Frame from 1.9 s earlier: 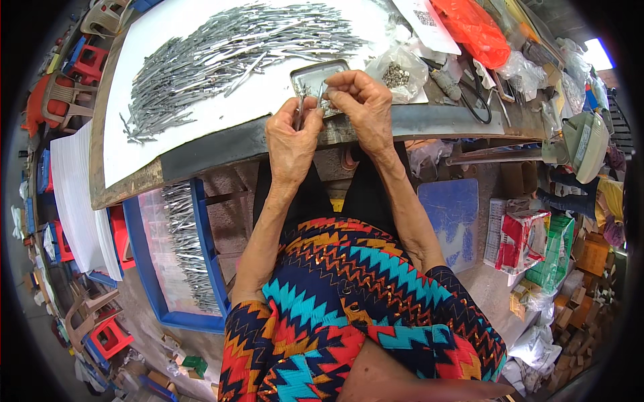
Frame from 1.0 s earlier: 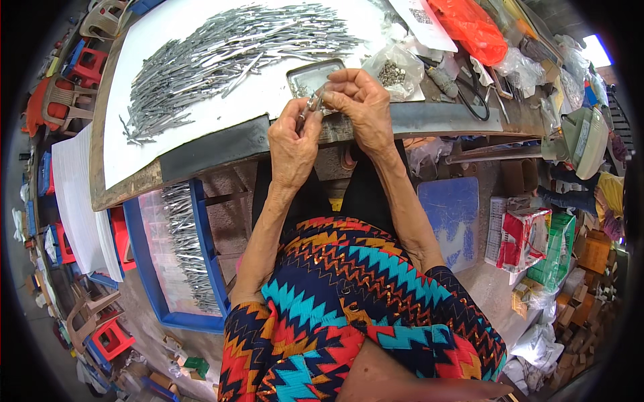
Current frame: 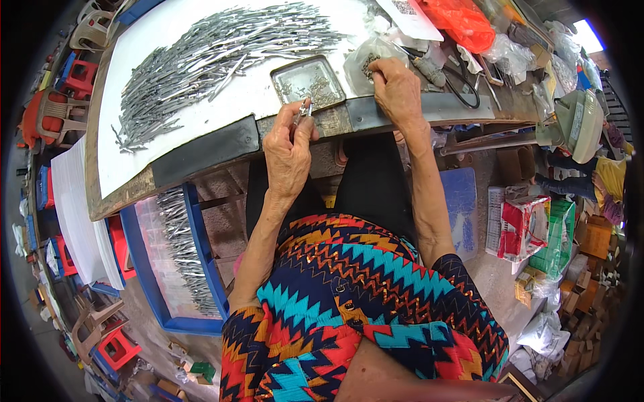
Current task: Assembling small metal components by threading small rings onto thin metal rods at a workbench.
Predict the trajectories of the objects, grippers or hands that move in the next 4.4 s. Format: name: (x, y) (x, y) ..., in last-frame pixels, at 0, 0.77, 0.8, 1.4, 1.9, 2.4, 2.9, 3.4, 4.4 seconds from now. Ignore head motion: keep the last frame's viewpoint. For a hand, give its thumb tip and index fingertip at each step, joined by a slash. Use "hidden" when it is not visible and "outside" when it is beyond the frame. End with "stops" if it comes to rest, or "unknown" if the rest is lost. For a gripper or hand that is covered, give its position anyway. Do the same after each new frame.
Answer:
bunch of thin metal rods: (303, 112) (292, 114) (291, 114) (291, 117) (292, 118) (294, 119) (295, 116) (294, 120) (301, 128)
right hand: (378, 72)/(376, 66) (376, 64)/(379, 65) (379, 64)/(381, 65) (318, 109)/(320, 94) (317, 110)/(321, 95) (318, 111)/(319, 87) (311, 106)/(313, 91) (319, 93)/(309, 89) (317, 102)/(318, 91)

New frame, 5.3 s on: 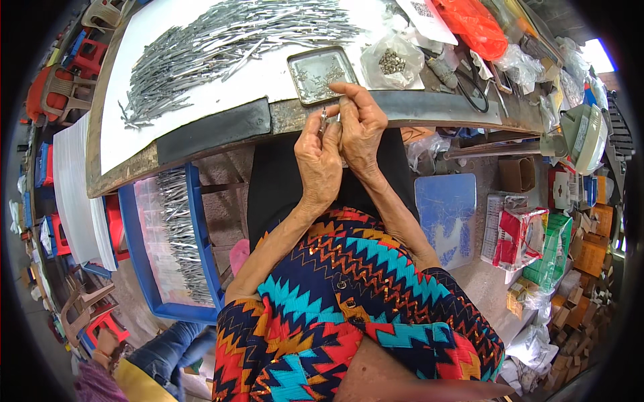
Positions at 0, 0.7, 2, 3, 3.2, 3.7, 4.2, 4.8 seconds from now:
bunch of thin metal rods: (325, 122) (251, 112) hidden (301, 101) (299, 102) (304, 98) (312, 94) (315, 92)
left hand: (334, 122)/(337, 110) (250, 90)/(257, 81) (252, 62)/(254, 55) (321, 100)/(318, 98) (321, 101)/(318, 100) (318, 101)/(313, 100) (327, 94)/(323, 88) (332, 93)/(329, 77)
right hand: (348, 98)/(338, 87) (317, 78)/(320, 75) (329, 71)/(327, 75) (332, 83)/(333, 83) (331, 84)/(333, 82) (329, 83)/(332, 81) (331, 83)/(328, 87) (334, 78)/(332, 86)

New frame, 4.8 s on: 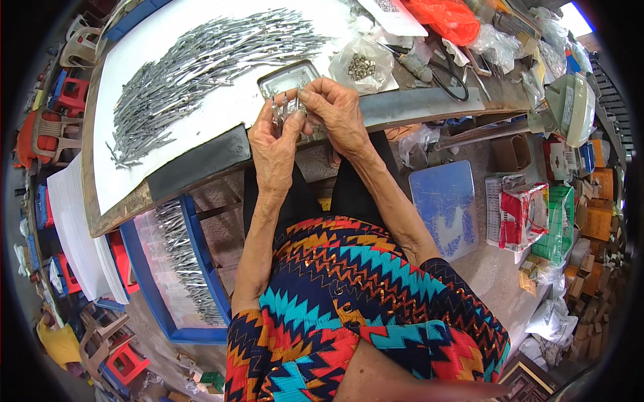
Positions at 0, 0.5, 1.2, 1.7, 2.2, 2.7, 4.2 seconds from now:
bunch of thin metal rods: (285, 113) (280, 115) (272, 118) (270, 120) (273, 120) (273, 119) (280, 113)
left hand: (301, 111)/(297, 96) (295, 118)/(292, 102) (289, 115)/(290, 103) stops
right hand: (301, 96)/(302, 104) (366, 67)/(366, 65) (363, 71)/(367, 67) (365, 68)/(363, 65) (325, 94)/(323, 86) (301, 104)/(300, 98) (299, 97)/(296, 80)

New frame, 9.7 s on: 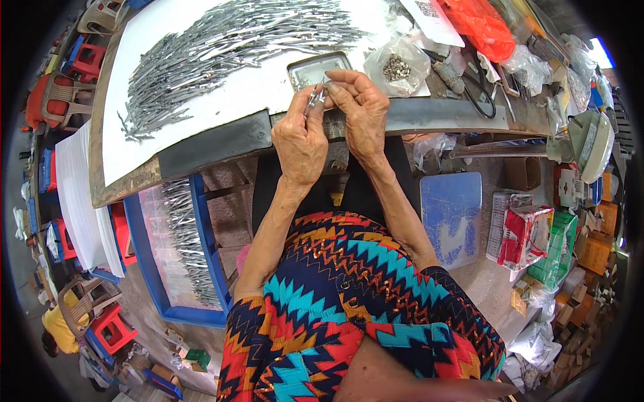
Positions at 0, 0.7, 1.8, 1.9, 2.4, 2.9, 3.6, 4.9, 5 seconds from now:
bunch of thin metal rods: (315, 98) (315, 99) (316, 96) (316, 95) (305, 99) (306, 101) (300, 106) (337, 130) (339, 130)
left hand: (318, 103)/(319, 89) (318, 104)/(318, 91) (322, 99)/(324, 88) (324, 97)/(326, 85) (317, 97)/(323, 86) (319, 100)/(325, 88) (315, 103)/(320, 90) (348, 132)/(345, 123) (349, 132)/(346, 123)
right hand: (332, 87)/(330, 76) (332, 90)/(329, 75) (333, 79)/(330, 71) (335, 74)/(332, 69) (339, 71)/(326, 73) (335, 76)/(325, 77) (327, 88)/(332, 71) (356, 109)/(355, 96) (357, 107)/(354, 95)

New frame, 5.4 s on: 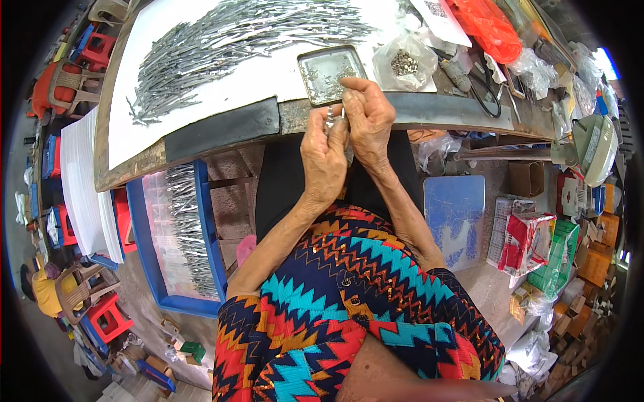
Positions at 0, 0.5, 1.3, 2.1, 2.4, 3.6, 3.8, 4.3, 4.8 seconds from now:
bunch of thin metal rods: (331, 122) (242, 205) (204, 287) (208, 284) (207, 284) hidden hidden hidden hidden
left hand: (340, 122)/(341, 113) (241, 192)/(252, 182) (194, 275)/(196, 274) (202, 270)/(203, 271) (202, 272)/(201, 278) (299, 42)/(303, 38) (298, 41)/(302, 37) (294, 34)/(303, 29) (322, 54)/(329, 53)
right hand: (347, 93)/(341, 85) (335, 75)/(333, 70) (336, 63)/(343, 61) (343, 73)/(351, 70) (342, 69)/(348, 69) (336, 69)/(330, 67) (339, 66)/(331, 64) (341, 62)/(330, 60) (341, 63)/(339, 59)

